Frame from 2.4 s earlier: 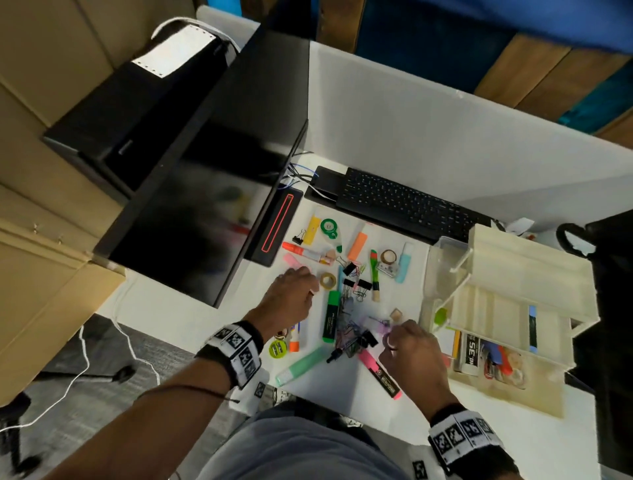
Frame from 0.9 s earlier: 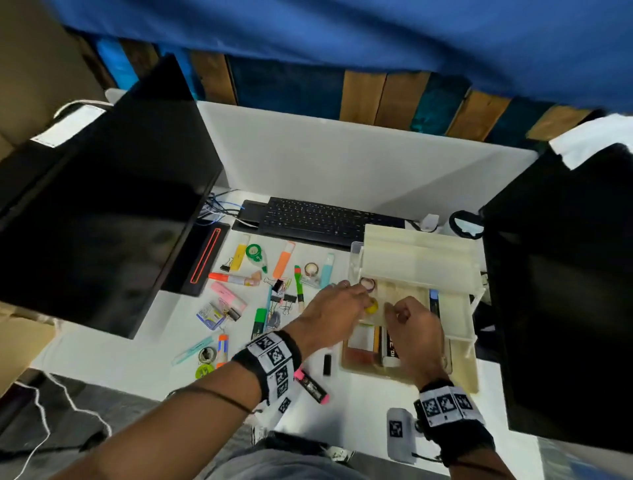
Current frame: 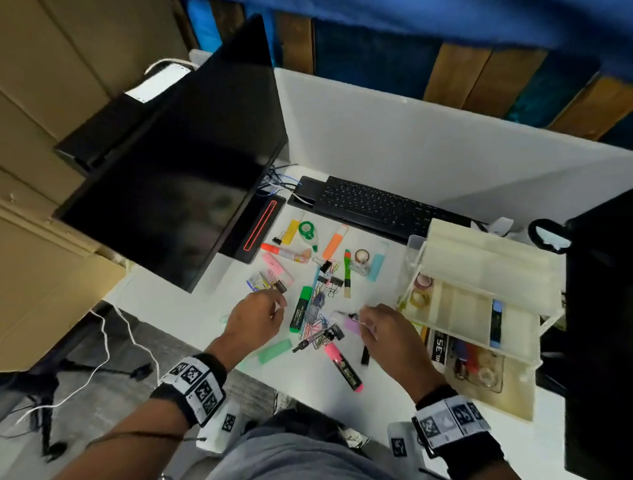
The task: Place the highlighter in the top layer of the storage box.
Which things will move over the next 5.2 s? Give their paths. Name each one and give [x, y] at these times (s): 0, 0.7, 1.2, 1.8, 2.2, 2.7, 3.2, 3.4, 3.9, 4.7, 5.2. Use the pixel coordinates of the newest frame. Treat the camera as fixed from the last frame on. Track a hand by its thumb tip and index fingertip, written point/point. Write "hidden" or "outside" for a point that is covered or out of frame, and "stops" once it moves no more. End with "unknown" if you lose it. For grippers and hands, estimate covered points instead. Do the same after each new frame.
pastel purple highlighter: [347, 322] [347, 322] [359, 312] [492, 291] [524, 284] [516, 271] stops
green and black highlighter: [301, 309] [301, 309] [308, 295] [303, 280] [333, 295] [353, 319] [426, 322] [473, 334] [517, 330] [508, 328] [508, 328]
left hand: [278, 311]/[283, 311] [283, 316]/[283, 305] [304, 307]/[302, 291] [296, 270]/[293, 285] [329, 284]/[323, 300] [349, 310]/[343, 325] [421, 323]/[423, 333] [477, 334]/[479, 335] [441, 368]/[444, 353] [307, 314]/[311, 309] [265, 308]/[271, 306]
right hand: [364, 327]/[362, 325] [350, 336]/[353, 312] [358, 328]/[356, 330] [488, 299]/[491, 283] [522, 287]/[524, 279] [525, 288]/[518, 280] [510, 294]/[510, 294] [478, 334]/[473, 335] [520, 321]/[519, 336] [417, 296]/[417, 295] [367, 270]/[360, 262]

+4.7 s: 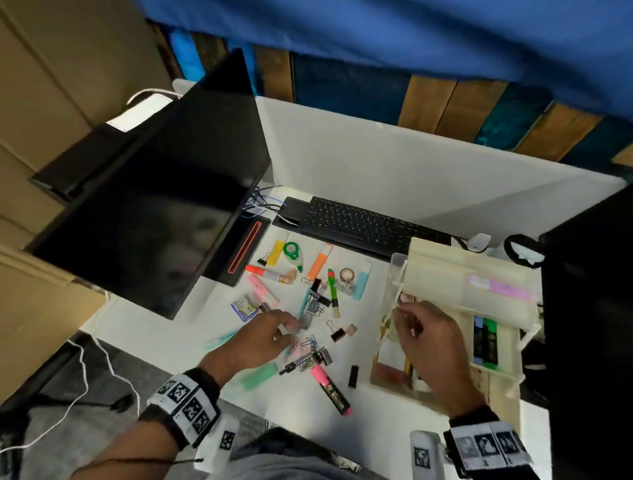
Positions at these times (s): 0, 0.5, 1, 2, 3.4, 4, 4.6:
small clear plastic case: [345, 287] [340, 288] [334, 290] [463, 394] hidden hidden hidden
small clear gray correction tape: [307, 320] [307, 320] [307, 320] [319, 297] [447, 328] [453, 343] [443, 319]
left hand: [291, 337]/[296, 331] [249, 332]/[255, 330] [270, 317]/[275, 310] [320, 297]/[308, 306] [461, 335]/[447, 347] [457, 332]/[441, 343] [398, 324]/[403, 320]
right hand: [398, 315]/[398, 315] [351, 289]/[344, 281] [335, 295]/[336, 291] [473, 392]/[470, 376] [443, 381]/[457, 375] [442, 351]/[454, 339] [443, 321]/[440, 318]

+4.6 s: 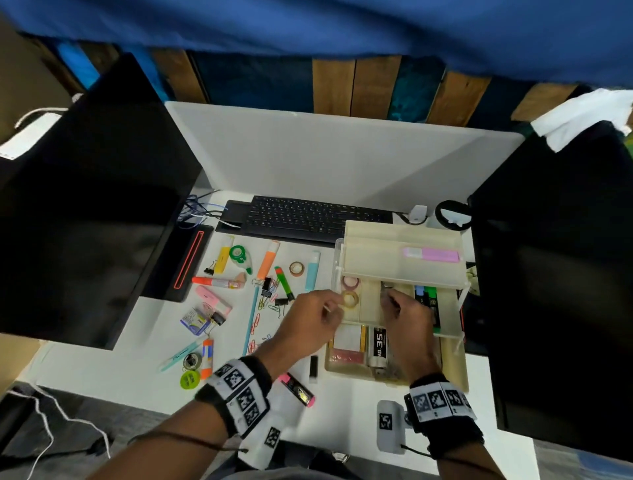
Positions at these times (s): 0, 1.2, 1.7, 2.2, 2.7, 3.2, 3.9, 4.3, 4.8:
pastel blue highlighter: [312, 271] hidden [310, 259] [330, 260] [423, 260] [433, 263] [424, 271] stops
pastel orange highlighter: [268, 261] [268, 261] [280, 254] [294, 245] [311, 235] [371, 251] [378, 253] [367, 253] [372, 252]
left hand: [340, 308]/[345, 303] [210, 300]/[216, 296] [269, 260]/[271, 245] [271, 263]/[269, 250] [310, 231]/[310, 229] [381, 253]/[380, 245] [384, 254]/[385, 242] [399, 272]/[402, 269] [364, 280]/[368, 276]
right hand: [385, 297]/[383, 294] [303, 282]/[312, 273] [301, 274]/[307, 243] [324, 270]/[320, 260] [422, 257]/[413, 258] [433, 265]/[427, 258] [421, 271]/[419, 266] [422, 272]/[417, 257] [419, 278]/[424, 270]

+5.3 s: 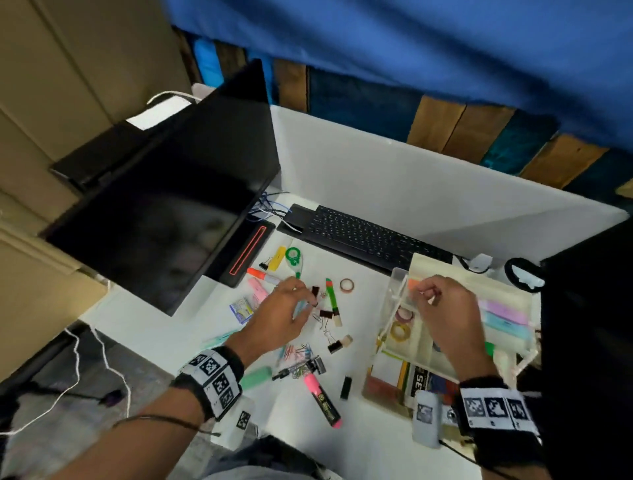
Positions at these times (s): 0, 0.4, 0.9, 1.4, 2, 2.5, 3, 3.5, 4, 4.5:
pastel yellow highlighter: [279, 255] [279, 255] [279, 255] [281, 251] [321, 254] [440, 303] [439, 301] [432, 300] stops
green correction tape dispenser: [294, 257] [294, 257] [293, 257] [308, 257] [366, 303] [491, 372] [525, 404] [492, 418] [482, 407] hidden
left hand: [306, 311]/[315, 306] [252, 311]/[260, 310] [255, 283]/[262, 281] [283, 261]/[277, 258] [317, 266]/[313, 258] [430, 302]/[435, 296] [423, 300]/[430, 299] [458, 446]/[460, 421] [452, 447]/[472, 414] [461, 462]/[475, 414]
right hand: [414, 292]/[417, 295] [297, 272]/[305, 262] [288, 269]/[294, 251] [297, 262]/[312, 251] [362, 303]/[370, 288] [498, 377]/[508, 364] [531, 407]/[546, 401] [498, 418]/[502, 426] [484, 408]/[484, 415] [487, 414]/[481, 412]

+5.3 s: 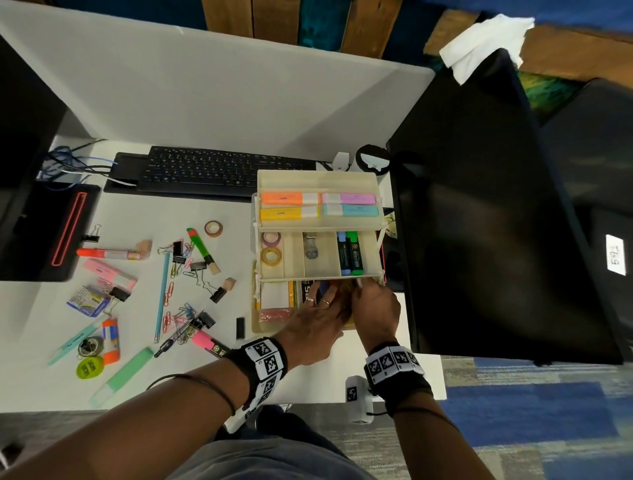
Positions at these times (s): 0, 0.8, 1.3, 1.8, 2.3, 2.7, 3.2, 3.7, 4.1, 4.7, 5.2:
teal pen: [75, 341] [75, 341] [75, 341] [75, 341] [75, 341] [82, 336] [89, 330] [101, 299] [160, 245] [254, 184] [304, 181]
light blue pencil: [162, 297] [162, 297] [162, 297] [162, 297] [162, 297] [162, 297] [164, 290] [155, 258] [281, 146] [320, 180] [338, 179]
left hand: [335, 333]/[350, 298] [331, 335]/[346, 300] [323, 336]/[350, 298] [321, 331]/[350, 300] [251, 314]/[261, 301] [70, 343]/[75, 337] [67, 345]/[72, 335] [83, 316]/[87, 310] [147, 258]/[156, 250] [233, 192]/[250, 182] [283, 175]/[298, 170]
right hand: [360, 288]/[359, 292] [367, 287]/[362, 286] [359, 312]/[358, 316] [363, 310]/[363, 313] [281, 296]/[279, 293] [162, 296]/[171, 305] [158, 297]/[172, 296] [145, 265]/[155, 271] [286, 158]/[278, 149] [335, 187]/[334, 182] [358, 189]/[358, 187]

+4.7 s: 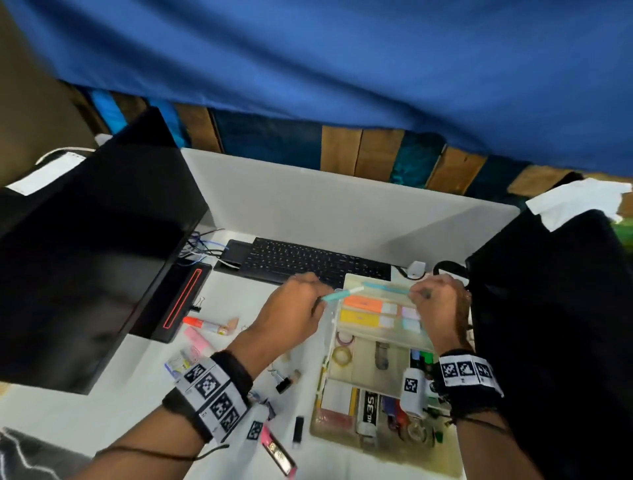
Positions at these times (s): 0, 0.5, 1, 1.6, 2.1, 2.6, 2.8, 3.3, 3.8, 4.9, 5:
teal pen: [339, 295] [382, 292] [374, 294] [374, 294] [374, 294] [374, 294] [374, 294] [374, 294] [374, 294] hidden hidden
light blue pencil: [397, 290] [414, 294] [401, 292] stops
orange-capped white marker: [207, 325] [207, 325] [207, 325] [212, 328] [218, 325] [208, 325] [206, 333] [240, 313] [313, 288] [377, 290] [377, 290]
green and orange craft knife: [276, 329] [276, 329] [276, 329] [276, 329] [276, 329] [280, 326] [273, 330] [337, 283] [409, 295] [425, 302] [425, 302]
left hand: [321, 302]/[336, 294] [364, 286]/[378, 282] [342, 294]/[361, 291] [191, 340]/[209, 324] [199, 334]/[206, 328] [194, 332]/[200, 325] [193, 339]/[200, 330] [228, 323]/[238, 310] [302, 294]/[311, 284] [320, 299]/[330, 290] [282, 319]/[294, 315]
right hand: [411, 301]/[411, 297] [435, 309]/[436, 308] [413, 306]/[414, 305] [239, 368]/[240, 361] [255, 390]/[258, 387] [282, 344]/[284, 349] [277, 349]/[280, 351] [350, 303]/[347, 303] [432, 301]/[424, 296] [392, 317]/[389, 316] [351, 340]/[349, 341]

